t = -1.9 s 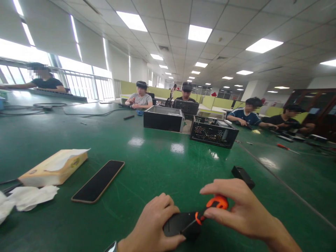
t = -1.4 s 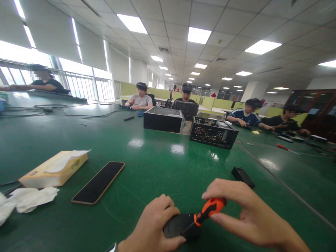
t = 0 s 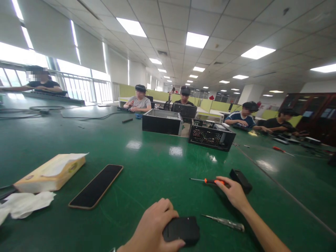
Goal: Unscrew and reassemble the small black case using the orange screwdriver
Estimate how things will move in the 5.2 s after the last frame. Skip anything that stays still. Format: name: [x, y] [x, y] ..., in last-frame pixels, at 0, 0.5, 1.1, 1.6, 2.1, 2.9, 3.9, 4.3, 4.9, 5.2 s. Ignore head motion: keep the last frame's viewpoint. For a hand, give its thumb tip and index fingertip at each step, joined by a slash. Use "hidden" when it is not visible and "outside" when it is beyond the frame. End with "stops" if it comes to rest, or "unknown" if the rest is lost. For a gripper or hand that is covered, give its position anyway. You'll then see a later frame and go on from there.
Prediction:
clear tester screwdriver: [224, 222] [222, 224] [215, 225] [207, 226] [205, 225] [214, 215] stops
small black case: [182, 230] [181, 231] [182, 226] [182, 224] [182, 222] [182, 228] [262, 191] [257, 190] stops
small black case: [241, 181] [241, 181] [241, 181] [241, 181] [241, 181] [241, 181] [241, 181] [242, 180] [223, 179] [180, 224]
left hand: [182, 245]/[179, 223] [183, 242]/[180, 225] [184, 240]/[179, 225] [183, 235]/[179, 223] [183, 235]/[180, 219] [180, 237]/[177, 223] [176, 211]/[174, 208] [176, 214]/[176, 209] [176, 217]/[178, 204] [182, 234]/[181, 211]
right hand: [217, 180]/[216, 179] [226, 227]/[226, 223] [215, 231]/[214, 233] [205, 227]/[208, 231] [201, 227]/[202, 233] [186, 240]/[182, 213] [257, 188]/[268, 192] [241, 184]/[250, 184] [227, 185]/[230, 180] [196, 240]/[191, 214]

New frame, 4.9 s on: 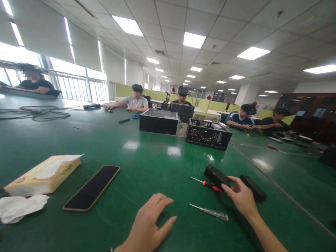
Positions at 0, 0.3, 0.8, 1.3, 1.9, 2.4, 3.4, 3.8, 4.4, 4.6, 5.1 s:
orange-handled screwdriver: [206, 184] [206, 184] [208, 184] [212, 199] [212, 199] [209, 201] [207, 199] [208, 202] [208, 200] [206, 199] [208, 203]
small black case: [217, 178] [177, 223] stops
left hand: [173, 217]/[175, 204] [179, 234]/[178, 211] [177, 235]/[176, 218] [176, 234]/[177, 219] [177, 235]/[178, 218] [178, 235]/[179, 214] [184, 243]/[177, 214] stops
right hand: [223, 184]/[226, 179] [193, 239]/[188, 214] [214, 187]/[216, 185] [221, 190]/[219, 190] [222, 192]/[220, 190] [216, 192]/[226, 200] [215, 195]/[221, 199] [216, 193]/[225, 200] [216, 194]/[222, 201] [213, 192]/[218, 197] [213, 195]/[223, 203]

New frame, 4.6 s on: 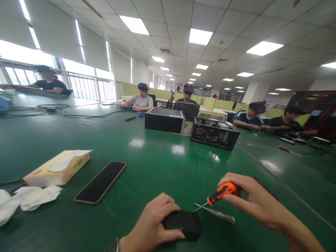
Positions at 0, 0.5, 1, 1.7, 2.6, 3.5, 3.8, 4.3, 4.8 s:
orange-handled screwdriver: [213, 199] [215, 203] [213, 199] [214, 199] [219, 199] [206, 204] [206, 204] [206, 205] [206, 217]
left hand: [188, 241]/[181, 214] [188, 241]/[181, 214] [189, 241]/[181, 214] [189, 243]/[182, 214] [189, 248]/[182, 214] stops
right hand: [220, 193]/[225, 198] [220, 196]/[231, 204] [219, 196]/[228, 200] [218, 192]/[224, 198] [222, 183]/[229, 196] [209, 188]/[216, 199] [209, 189]/[217, 200] [210, 191]/[218, 202] [217, 213]/[210, 195]

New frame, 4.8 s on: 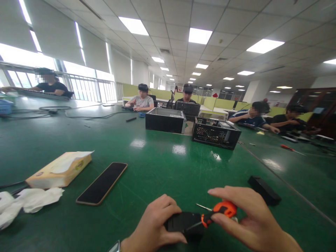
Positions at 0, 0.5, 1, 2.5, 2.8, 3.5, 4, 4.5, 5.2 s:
orange-handled screwdriver: [208, 218] [209, 216] [206, 212] [207, 213] [210, 178] [213, 194] stops
clear tester screwdriver: [207, 209] [207, 209] [207, 209] [207, 209] [207, 209] [220, 219] [225, 234] [223, 238] [216, 230]
left hand: [191, 250]/[183, 216] [191, 249]/[183, 216] [191, 249]/[183, 217] [191, 247]/[182, 216] [191, 246]/[184, 214] [185, 239]/[184, 216] [185, 238]/[183, 217] [185, 238]/[183, 218] [186, 234]/[184, 214]
right hand: [219, 214]/[212, 195] [222, 213]/[214, 197] [219, 214]/[212, 195] [223, 215]/[213, 204] [224, 180]/[220, 177] [227, 227]/[228, 227] [229, 238]/[231, 239] [227, 238]/[230, 237] [216, 228]/[218, 230]

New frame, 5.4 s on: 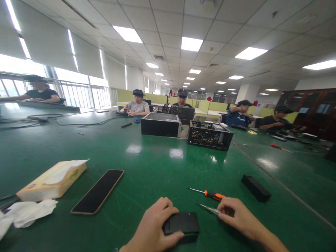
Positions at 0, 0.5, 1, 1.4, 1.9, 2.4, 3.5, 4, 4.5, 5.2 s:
small black case: [256, 188] [256, 188] [256, 188] [256, 188] [256, 188] [256, 188] [256, 188] [256, 188] [257, 188] [195, 212]
small black case: [181, 225] [182, 226] [184, 227] [183, 227] [183, 227] [182, 229] [285, 196] [276, 193] [274, 195] [274, 195]
left hand: [182, 236]/[181, 218] [182, 241]/[180, 220] [184, 239]/[182, 219] [181, 239]/[178, 219] [176, 243]/[176, 219] [175, 246]/[174, 219] [158, 234]/[159, 201] unknown
right hand: [218, 216]/[220, 219] [194, 236]/[191, 206] [187, 247]/[187, 217] [188, 246]/[189, 219] [188, 240]/[188, 219] [187, 243]/[187, 218] [285, 192]/[295, 201] [276, 191]/[286, 199] [272, 186]/[280, 190] [202, 217]/[201, 201]

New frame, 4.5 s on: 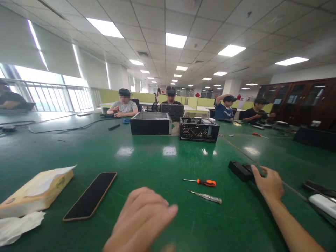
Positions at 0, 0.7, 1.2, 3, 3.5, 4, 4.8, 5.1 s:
orange-handled screwdriver: [201, 182] [201, 182] [201, 182] [201, 182] [201, 182] [203, 173] [210, 180] [209, 183]
small black case: [240, 171] [188, 197] [181, 205] [184, 211] [184, 211] [183, 207] stops
left hand: [176, 208]/[177, 206] [188, 217]/[178, 183] [181, 213]/[177, 199] [182, 211]/[175, 199] [182, 212]/[175, 204] [181, 213]/[174, 200] stops
right hand: [252, 168]/[259, 170] [195, 201]/[194, 189] [209, 183]/[208, 177] [220, 167]/[222, 166] [216, 168]/[218, 166] [208, 175]/[210, 177] [217, 174]/[215, 172] [215, 175]/[214, 174]

